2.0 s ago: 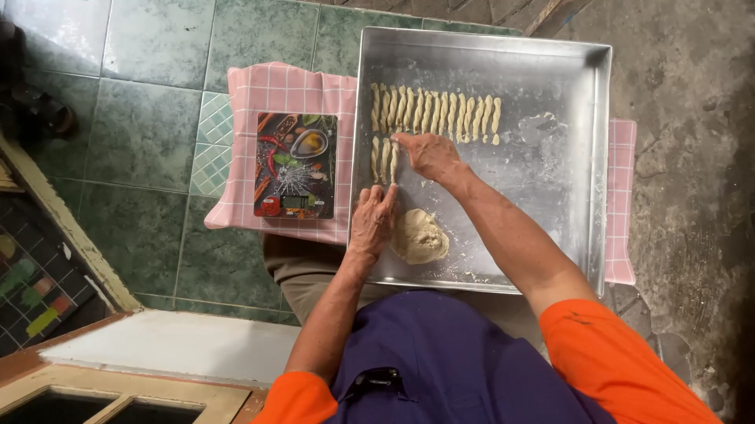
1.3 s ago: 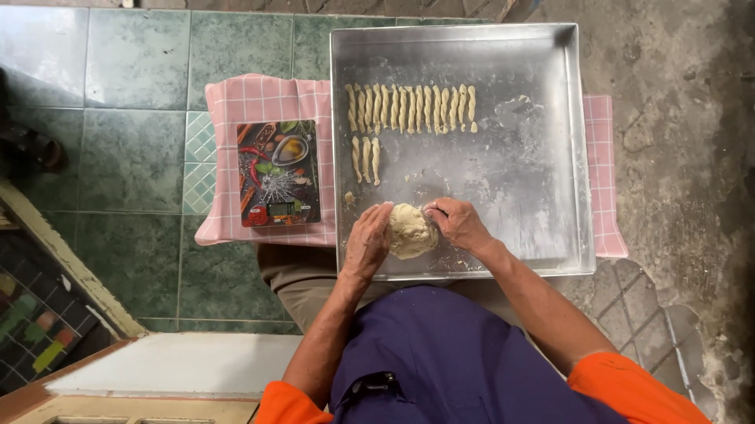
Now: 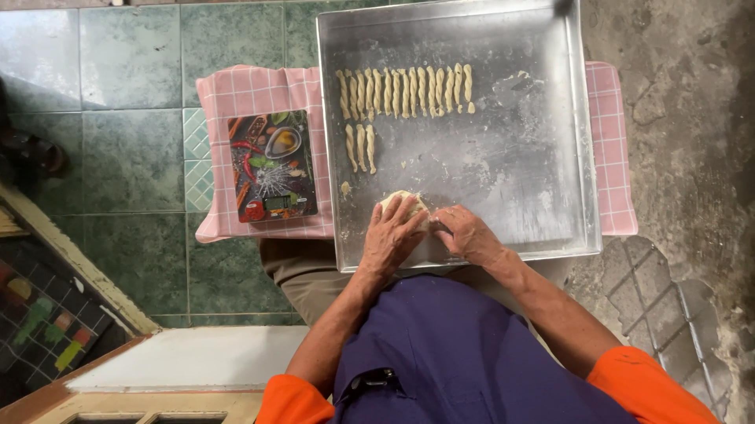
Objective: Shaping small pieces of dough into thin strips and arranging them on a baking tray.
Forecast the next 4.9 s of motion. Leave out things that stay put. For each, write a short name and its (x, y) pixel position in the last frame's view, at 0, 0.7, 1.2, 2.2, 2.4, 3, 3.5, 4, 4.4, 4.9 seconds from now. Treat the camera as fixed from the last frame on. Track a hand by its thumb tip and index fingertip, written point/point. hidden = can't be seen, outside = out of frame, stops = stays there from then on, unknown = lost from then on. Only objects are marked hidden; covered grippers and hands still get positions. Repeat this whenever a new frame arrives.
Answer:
large dough lump: (403, 206) (397, 213) (404, 222) stops
small dough piece: hidden (450, 222) (428, 217) (339, 193) (277, 158) stops
left hand: (421, 234)/(426, 214) (438, 240)/(438, 211) (425, 214)/(425, 215) (348, 188)/(350, 186) (283, 163)/(289, 161) (240, 174)/(240, 170) (230, 174)/(234, 165) (236, 166)/(238, 157) (281, 158)/(261, 143) (301, 159)/(293, 149)
right hand: (433, 232)/(434, 224) (454, 223)/(450, 215) (426, 222)/(429, 209) (444, 208)/(445, 206) (451, 203)/(450, 202) (458, 192)/(458, 194) (459, 192)/(458, 194) (458, 192)/(457, 194) (458, 193)/(458, 194) (443, 212)/(444, 212)

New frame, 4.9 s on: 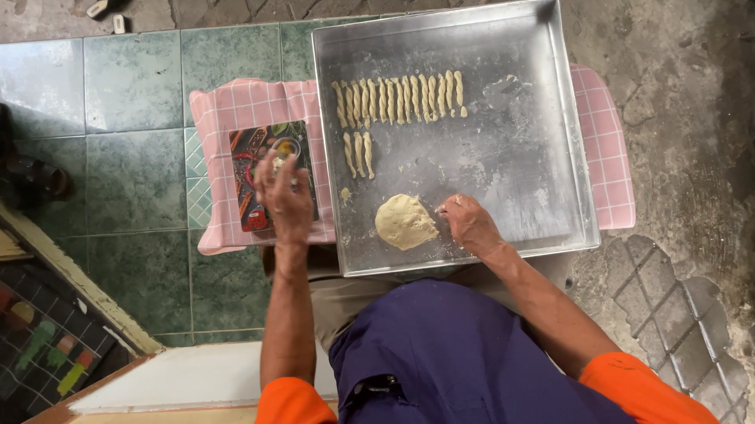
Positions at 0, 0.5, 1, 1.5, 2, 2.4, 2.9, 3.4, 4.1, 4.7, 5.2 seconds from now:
small dough piece: (278, 164) (278, 164) (278, 164) (278, 164) (278, 164) (278, 164) (278, 164) (279, 171) (365, 189) (415, 230) (417, 222)
tiny dough scrap: (441, 211) (414, 217) (273, 172) hidden hidden hidden hidden hidden hidden hidden hidden
left hand: (302, 164)/(294, 155) (411, 218)/(412, 215) (276, 167)/(281, 170) (278, 164)/(272, 160) (245, 157)/(243, 146) (221, 175)/(218, 156) (223, 174)/(225, 155) (284, 175)/(268, 162) (363, 192)/(362, 190) (417, 231)/(415, 236) (412, 224)/(409, 214)
right hand: (442, 212)/(443, 213) (413, 215)/(414, 211) (444, 207)/(446, 212) (446, 208)/(448, 212) (446, 206)/(448, 212) (446, 205)/(447, 210) (446, 205)/(448, 209) (451, 204)/(451, 208) (431, 198)/(429, 189) (416, 231)/(415, 229) (414, 232)/(405, 215)

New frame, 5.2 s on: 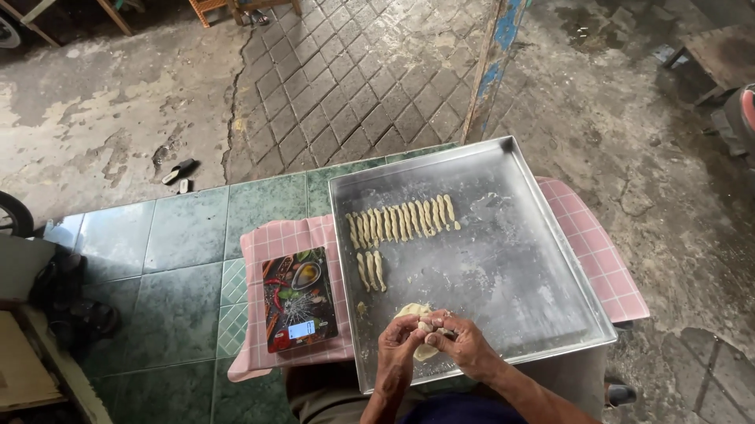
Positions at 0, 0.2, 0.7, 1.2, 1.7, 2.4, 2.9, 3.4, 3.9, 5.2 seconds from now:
small dough piece: (425, 326) (425, 327) (431, 327) (427, 320) (434, 336) (430, 335) (436, 340) (431, 326) (435, 346) (439, 334)
left hand: (424, 330)/(421, 321) (422, 327)/(419, 327) (428, 332)/(439, 329) (428, 325)/(434, 328) (439, 336)/(442, 334) (426, 331)/(421, 330) (434, 336)/(438, 360) (425, 326)/(430, 332) (429, 332)/(430, 349) (431, 330)/(441, 341)
right hand: (427, 337)/(418, 323) (429, 333)/(423, 320) (434, 327)/(427, 321) (425, 334)/(424, 317) (430, 334)/(438, 326) (433, 340)/(432, 342) (431, 333)/(437, 324) (430, 335)/(426, 322) (431, 343)/(429, 337) (441, 329)/(437, 333)

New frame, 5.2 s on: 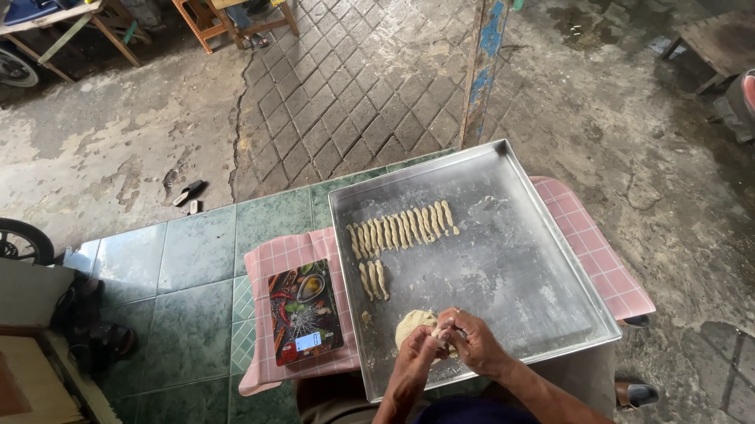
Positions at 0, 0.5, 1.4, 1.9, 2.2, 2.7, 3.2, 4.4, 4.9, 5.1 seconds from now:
small dough piece: (439, 336) (439, 325) (437, 326) (433, 324) (431, 315) (436, 333) (432, 327) (436, 330) (429, 320) (433, 325)
left hand: (432, 332)/(443, 343) (437, 324)/(439, 336) (433, 323)/(439, 327) (427, 322)/(433, 319) (426, 320)/(429, 318) (430, 330)/(424, 345) (429, 326)/(433, 328) (429, 324)/(428, 341) (429, 323)/(423, 314) (428, 324)/(430, 323)
right hand: (442, 331)/(439, 335) (440, 333)/(435, 321) (436, 332)/(433, 321) (433, 329)/(439, 319) (437, 320)/(430, 317) (435, 344)/(429, 321) (437, 330)/(435, 331) (435, 332)/(430, 323) (431, 323)/(429, 323) (431, 327)/(433, 334)

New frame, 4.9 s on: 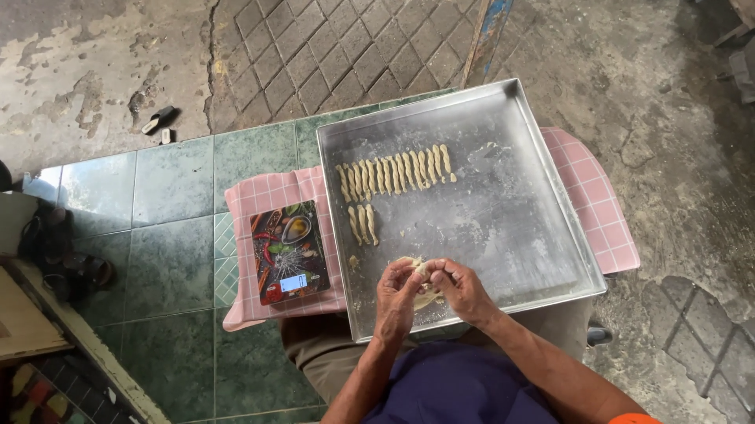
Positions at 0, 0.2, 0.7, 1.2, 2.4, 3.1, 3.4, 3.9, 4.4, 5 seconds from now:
small dough piece: (422, 271) (426, 276) (432, 280) (426, 284) (426, 273) (431, 275) (430, 274) (426, 275) (432, 274) (468, 251)
left hand: (422, 273)/(416, 264) (421, 275)/(423, 273) (425, 279)/(424, 275) (421, 279)/(425, 282) (425, 274)/(420, 270) (431, 278)/(436, 290) (431, 278)/(428, 273) (418, 270)/(427, 275) (420, 269)/(432, 280) (406, 277)/(396, 264)
right hand: (425, 274)/(422, 274) (425, 278)/(425, 285) (430, 282)/(438, 274) (430, 281)/(429, 283) (423, 277)/(421, 273) (434, 273)/(433, 272) (434, 273)/(434, 266) (426, 277)/(428, 275) (428, 276)/(432, 265) (469, 232)/(467, 226)

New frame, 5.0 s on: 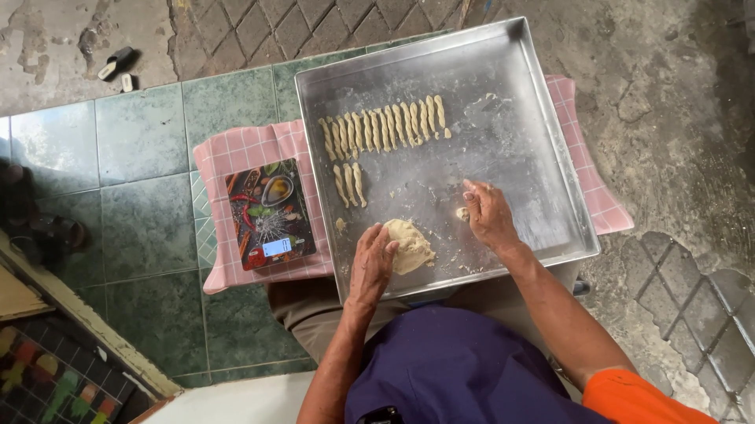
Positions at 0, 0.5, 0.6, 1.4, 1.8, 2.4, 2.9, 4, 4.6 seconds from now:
small dough piece: (462, 213) (462, 205) (462, 204) (461, 192) hidden hidden hidden hidden hidden
left hand: (397, 242)/(386, 228) (420, 275)/(385, 222) (420, 274)/(385, 222) (406, 254)/(380, 223) (382, 227)/(378, 216) stops
right hand: (464, 194)/(462, 186) (429, 181)/(435, 142) (428, 178)/(432, 140) (434, 160)/(439, 126) (422, 220)/(425, 181) (419, 173)/(425, 135) (422, 183)/(427, 147) (423, 166)/(437, 131) (421, 157)/(437, 123)

